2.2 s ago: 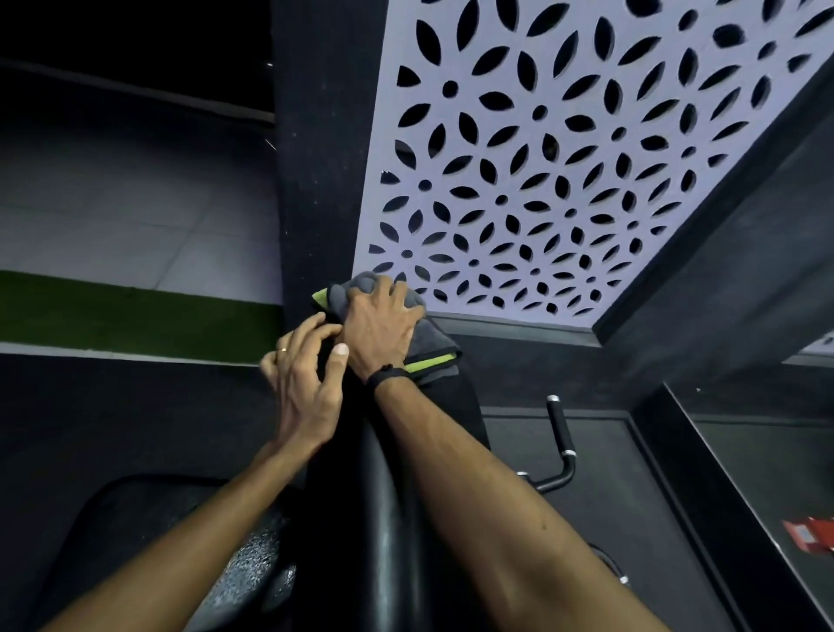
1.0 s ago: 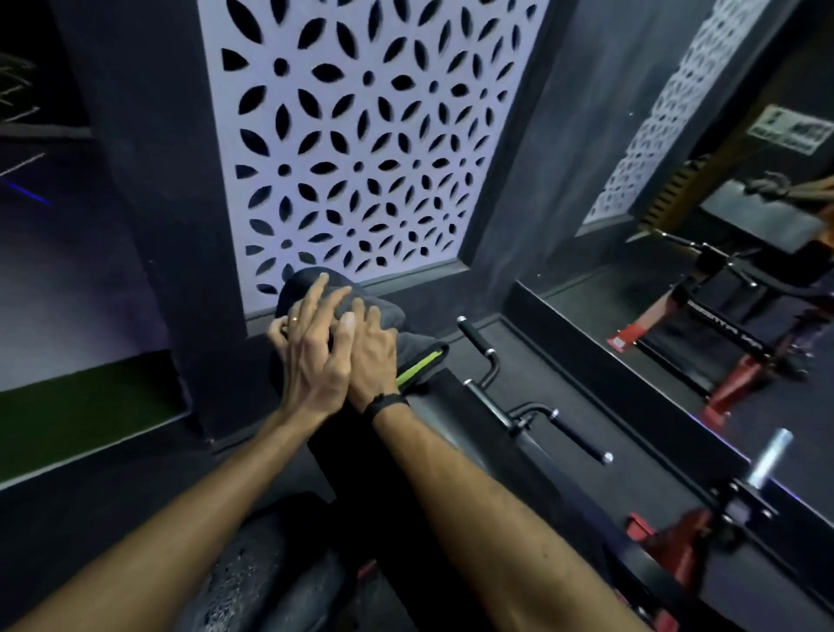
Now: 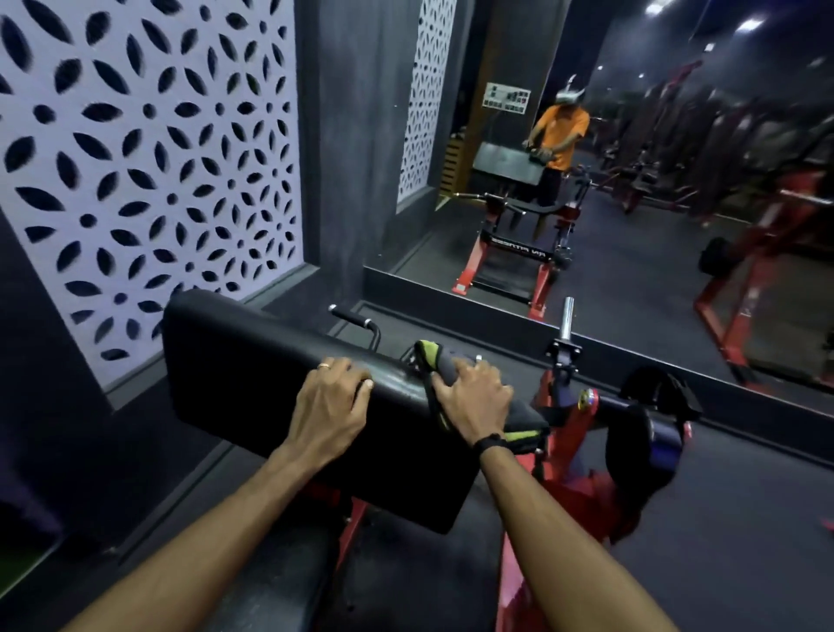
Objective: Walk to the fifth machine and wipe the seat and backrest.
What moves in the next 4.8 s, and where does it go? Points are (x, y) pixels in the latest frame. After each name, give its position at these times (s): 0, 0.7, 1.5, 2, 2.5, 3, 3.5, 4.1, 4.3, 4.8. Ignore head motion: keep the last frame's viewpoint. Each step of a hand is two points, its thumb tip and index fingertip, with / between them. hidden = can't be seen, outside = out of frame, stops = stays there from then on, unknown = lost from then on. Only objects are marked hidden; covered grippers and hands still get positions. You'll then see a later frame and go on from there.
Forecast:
gray cleaning cloth with green lining: (476, 397) (335, 368) (246, 331) (226, 334) (211, 328) (194, 340) (180, 401) (181, 410) (192, 362) (217, 430)
left hand: (368, 381)/(364, 389) (135, 388)/(126, 420) (178, 291)/(183, 299) (159, 288)/(198, 289) (186, 277)/(203, 287) (205, 283)/(234, 296) (200, 295)/(242, 305) (192, 314)/(260, 324) (193, 316)/(259, 327) (252, 339)/(292, 351)
right hand: (434, 373)/(455, 371) (285, 360)/(306, 331) (203, 352)/(203, 303) (189, 335)/(221, 307) (187, 311)/(222, 298) (191, 314)/(219, 319) (172, 390)/(197, 432) (186, 397)/(205, 434) (198, 340)/(222, 365) (216, 422)/(241, 459)

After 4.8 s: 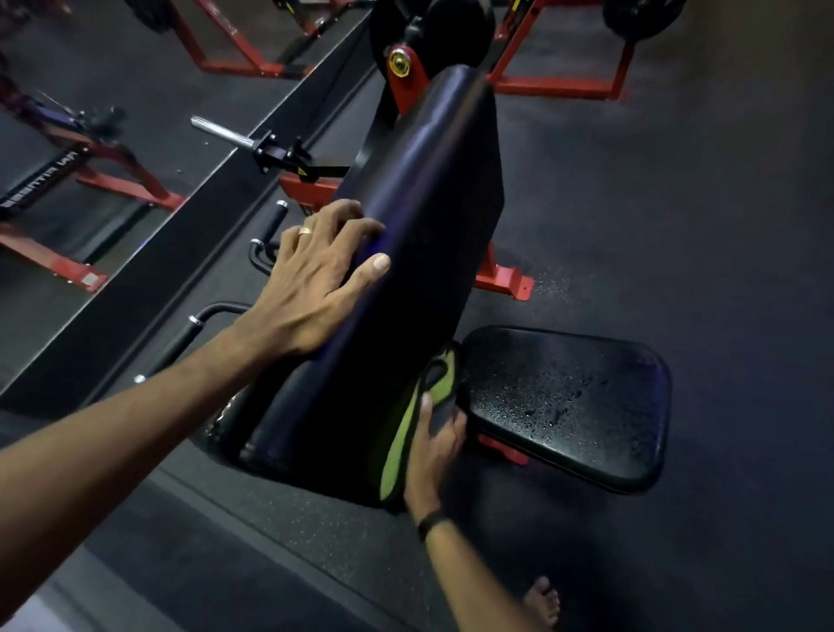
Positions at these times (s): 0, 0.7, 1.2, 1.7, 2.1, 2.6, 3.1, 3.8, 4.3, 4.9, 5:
gray cleaning cloth with green lining: (421, 417) (429, 385) (459, 284) (428, 240) (464, 308) (456, 191) (474, 308) (496, 176) (473, 238) (502, 191) (497, 221)
left hand: (381, 257)/(382, 234) (389, 217)/(382, 221) (390, 203)/(381, 172) (392, 165)/(381, 186) (418, 180)/(411, 160) (431, 125)/(420, 140) (455, 134)/(438, 132) (455, 121)/(451, 114) (453, 89)/(437, 129) (465, 109)/(454, 101) (464, 109)/(454, 100)
right hand: (430, 396)/(447, 390) (420, 378)/(438, 370) (460, 259)/(473, 273) (412, 205)/(432, 205) (466, 282)/(471, 302) (444, 154)/(466, 152) (478, 275)/(490, 282) (498, 150)/(502, 174) (463, 222)/(471, 239) (506, 164)/(515, 186) (506, 196)/(510, 223)

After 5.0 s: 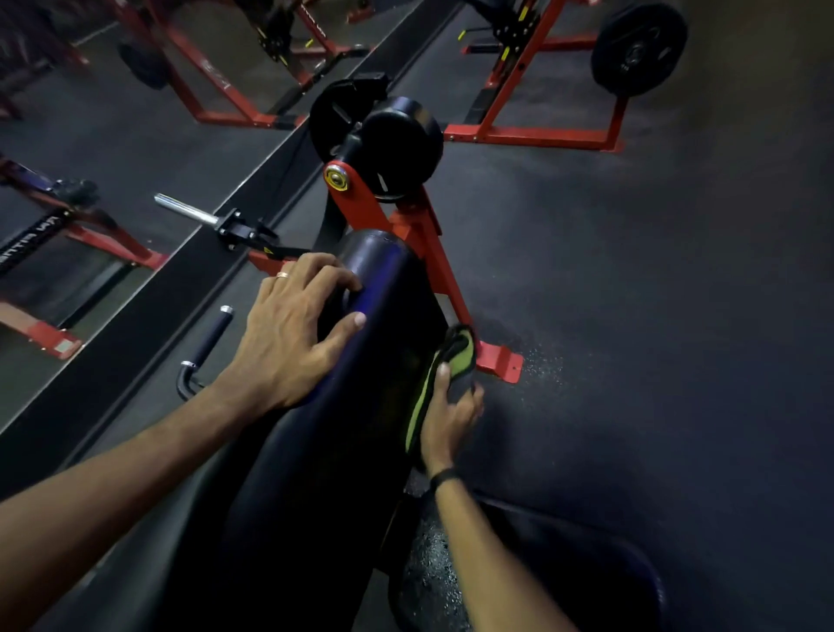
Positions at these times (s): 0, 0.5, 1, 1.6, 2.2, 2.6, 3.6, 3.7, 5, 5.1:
gray cleaning cloth with green lining: (443, 384) (405, 214) (431, 288) (453, 352) (407, 485) (372, 574) outside outside outside outside
left hand: (360, 314)/(355, 291) (363, 313)/(356, 291) (363, 313)/(358, 291) (365, 313)/(360, 288) (362, 329)/(344, 307) outside/(214, 533) outside outside outside outside
right hand: (447, 367)/(464, 374) (389, 191)/(404, 185) (429, 281)/(438, 275) (446, 341)/(478, 339) (391, 478)/(419, 461) (355, 582)/(391, 554) unknown

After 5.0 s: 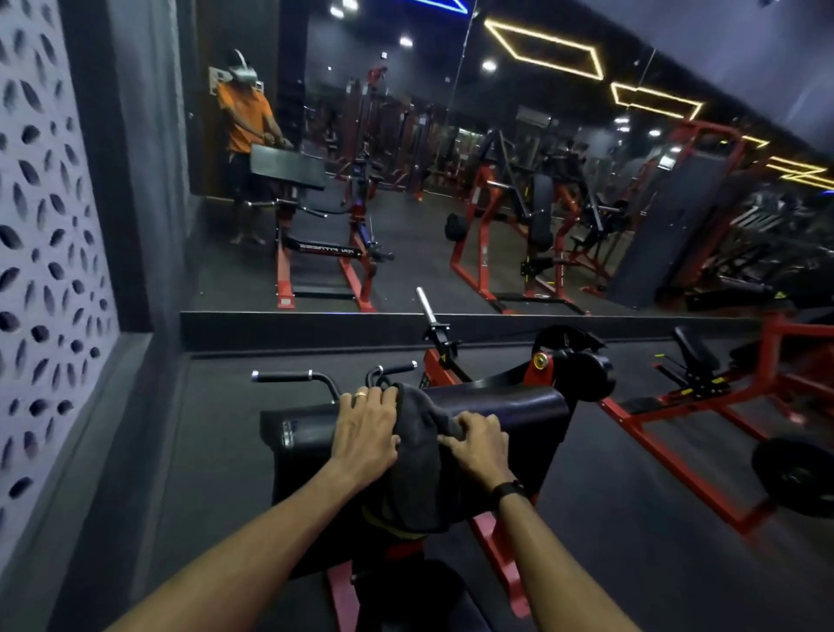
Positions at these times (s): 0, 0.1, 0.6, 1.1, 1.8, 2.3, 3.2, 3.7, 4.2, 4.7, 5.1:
gray cleaning cloth with green lining: (417, 459) (418, 456) (335, 490) (271, 491) (278, 472) (274, 500) (274, 556) (265, 480) (275, 460) (270, 447) (277, 451)
left hand: (403, 432)/(395, 390) (399, 435)/(393, 370) (313, 465)/(304, 451) (226, 434)/(225, 405) (283, 414)/(258, 423) (260, 462)/(262, 454) (255, 511)/(271, 509) (248, 442)/(268, 436) (275, 397)/(276, 393) (276, 396)/(279, 402) (286, 410)/(288, 418)
right hand: (440, 438)/(454, 436) (438, 429)/(450, 421) (351, 445)/(365, 416) (270, 447)/(292, 429) (302, 388)/(315, 412) (294, 404)/(299, 413) (295, 402)/(298, 409) (297, 403)/(305, 419) (296, 402)/(297, 415) (297, 403)/(300, 406) (297, 404)/(299, 405)

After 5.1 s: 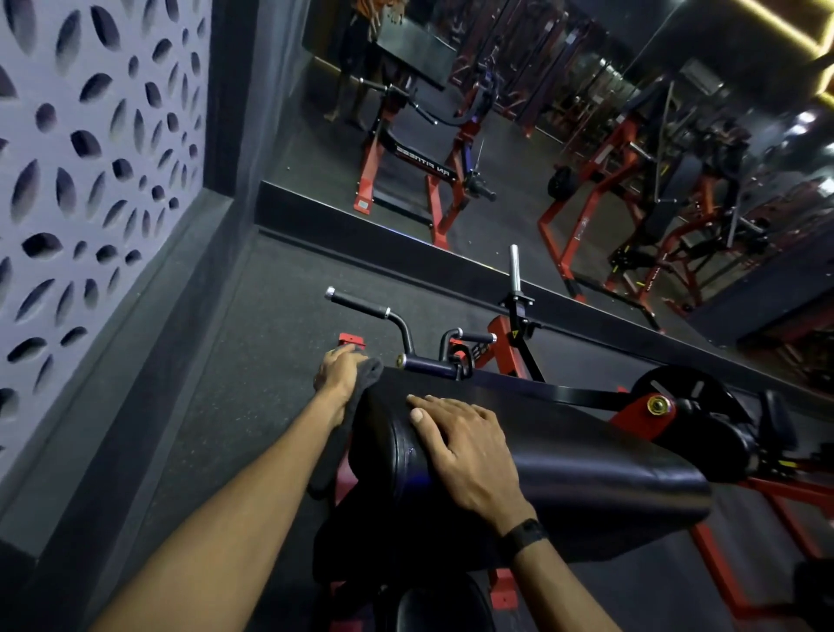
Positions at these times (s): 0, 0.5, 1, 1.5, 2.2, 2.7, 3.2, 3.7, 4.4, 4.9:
gray cleaning cloth with green lining: (347, 410) (347, 422) (397, 483) outside outside outside outside outside outside outside
left hand: (370, 369)/(367, 374) (383, 373)/(384, 366) (406, 442)/(438, 432) outside/(577, 622) outside outside outside outside outside outside
right hand: (420, 412)/(406, 395) (423, 412)/(413, 391) (429, 496)/(424, 401) (546, 617)/(530, 540) outside outside outside outside outside outside

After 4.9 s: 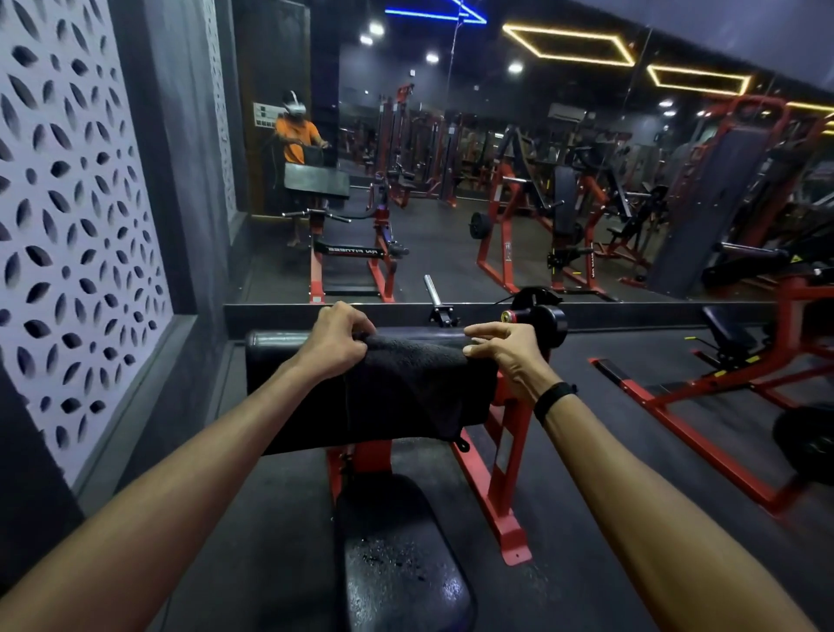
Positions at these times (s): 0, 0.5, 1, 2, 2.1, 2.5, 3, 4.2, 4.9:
gray cleaning cloth with green lining: (417, 388) (402, 458) (411, 482) (401, 554) (399, 541) (411, 553) (409, 503) (417, 504) (425, 529)
left hand: (354, 345)/(372, 333) (350, 436)/(372, 422) (361, 471)/(370, 455) (333, 561)/(324, 575) (338, 569)/(334, 580) (338, 572)/(340, 594) (338, 574)/(340, 599) (340, 574)/(323, 585) (342, 572)/(324, 586)
right hand: (464, 356)/(467, 335) (446, 440)/(447, 427) (445, 464)/(450, 455) (359, 559)/(372, 525) (360, 539)/(370, 511) (388, 578)/(382, 535) (387, 502)/(390, 480) (399, 489)/(408, 478) (407, 520)/(412, 498)

